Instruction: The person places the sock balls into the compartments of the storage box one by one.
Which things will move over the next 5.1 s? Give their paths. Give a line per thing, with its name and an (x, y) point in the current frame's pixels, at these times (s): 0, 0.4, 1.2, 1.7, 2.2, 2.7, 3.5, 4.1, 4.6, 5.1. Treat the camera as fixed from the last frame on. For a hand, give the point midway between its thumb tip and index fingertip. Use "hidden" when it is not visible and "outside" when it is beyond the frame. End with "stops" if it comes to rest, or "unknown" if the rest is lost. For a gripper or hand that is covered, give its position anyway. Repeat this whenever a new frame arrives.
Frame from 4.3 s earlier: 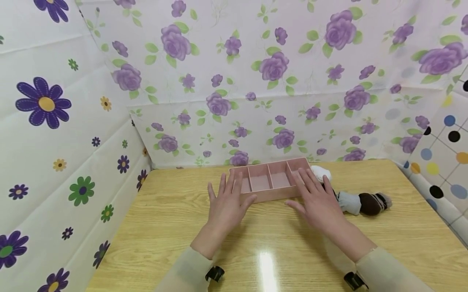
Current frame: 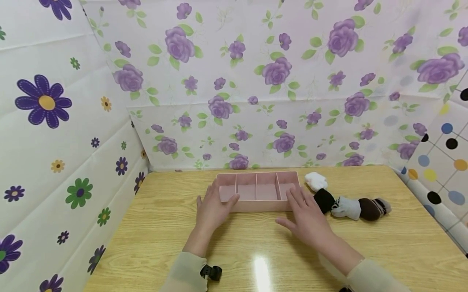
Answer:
right hand: (279, 203) (276, 207) (284, 200) (298, 187) (306, 178) (308, 175) (306, 175) (307, 176) (307, 177) (306, 173)

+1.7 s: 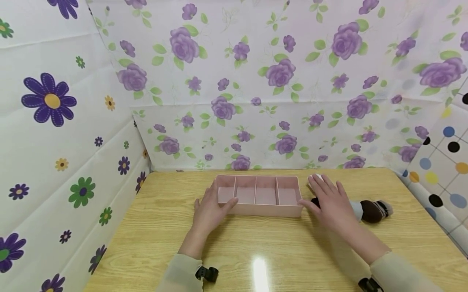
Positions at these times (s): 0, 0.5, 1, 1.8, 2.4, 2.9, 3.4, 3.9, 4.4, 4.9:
white sock ball: (317, 180) (317, 180) (317, 180) (316, 182) (315, 181) (315, 181) (314, 177) (314, 175) (310, 175) (299, 180)
right hand: (301, 188) (308, 180) (310, 176) (308, 176) (309, 178) (309, 178) (308, 174) (307, 172) (303, 171) (293, 175)

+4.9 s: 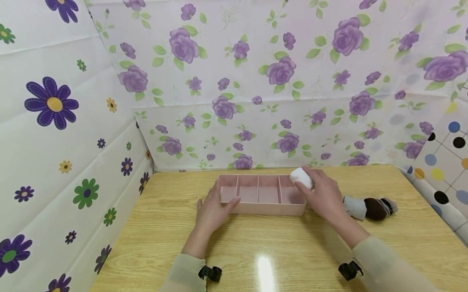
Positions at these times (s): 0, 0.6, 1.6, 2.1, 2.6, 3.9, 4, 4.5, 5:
white sock ball: (301, 178) (292, 185) (290, 188) (290, 189) (290, 193) stops
right hand: (295, 173) (286, 179) (283, 181) (283, 182) (282, 182) (308, 185) (310, 186) (315, 191) (316, 194)

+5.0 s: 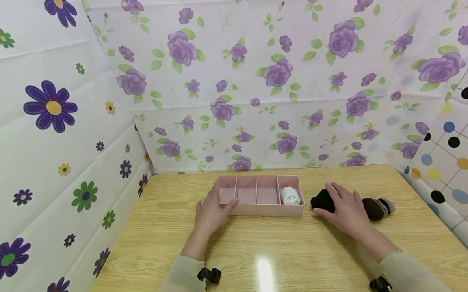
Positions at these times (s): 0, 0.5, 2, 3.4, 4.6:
black sock ball: (323, 201) (323, 201) (321, 199) (306, 187) (277, 186)
right hand: (314, 195) (314, 197) (314, 194) (300, 183) (272, 182)

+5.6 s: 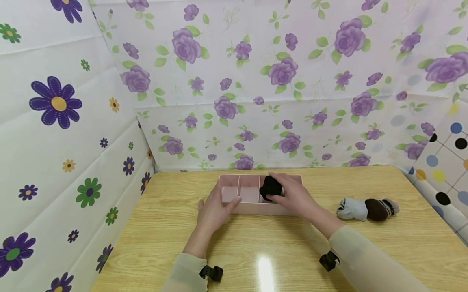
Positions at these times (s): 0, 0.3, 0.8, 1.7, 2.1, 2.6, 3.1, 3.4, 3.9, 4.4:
right hand: (265, 183) (265, 183) (266, 184) (282, 186) (294, 188) (305, 192) (316, 191) (322, 191) (328, 193) (331, 198)

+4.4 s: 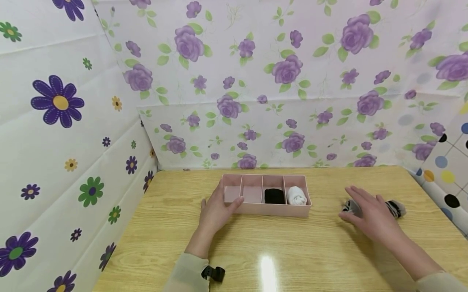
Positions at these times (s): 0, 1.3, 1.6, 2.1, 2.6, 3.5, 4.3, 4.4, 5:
light gray sock ball: (352, 208) (353, 211) (353, 211) (352, 212) (353, 211) (348, 206) (328, 191) (324, 190) (295, 185)
right hand: (336, 199) (342, 207) (341, 208) (342, 208) (341, 207) (336, 200) (318, 186) (315, 185) (290, 180)

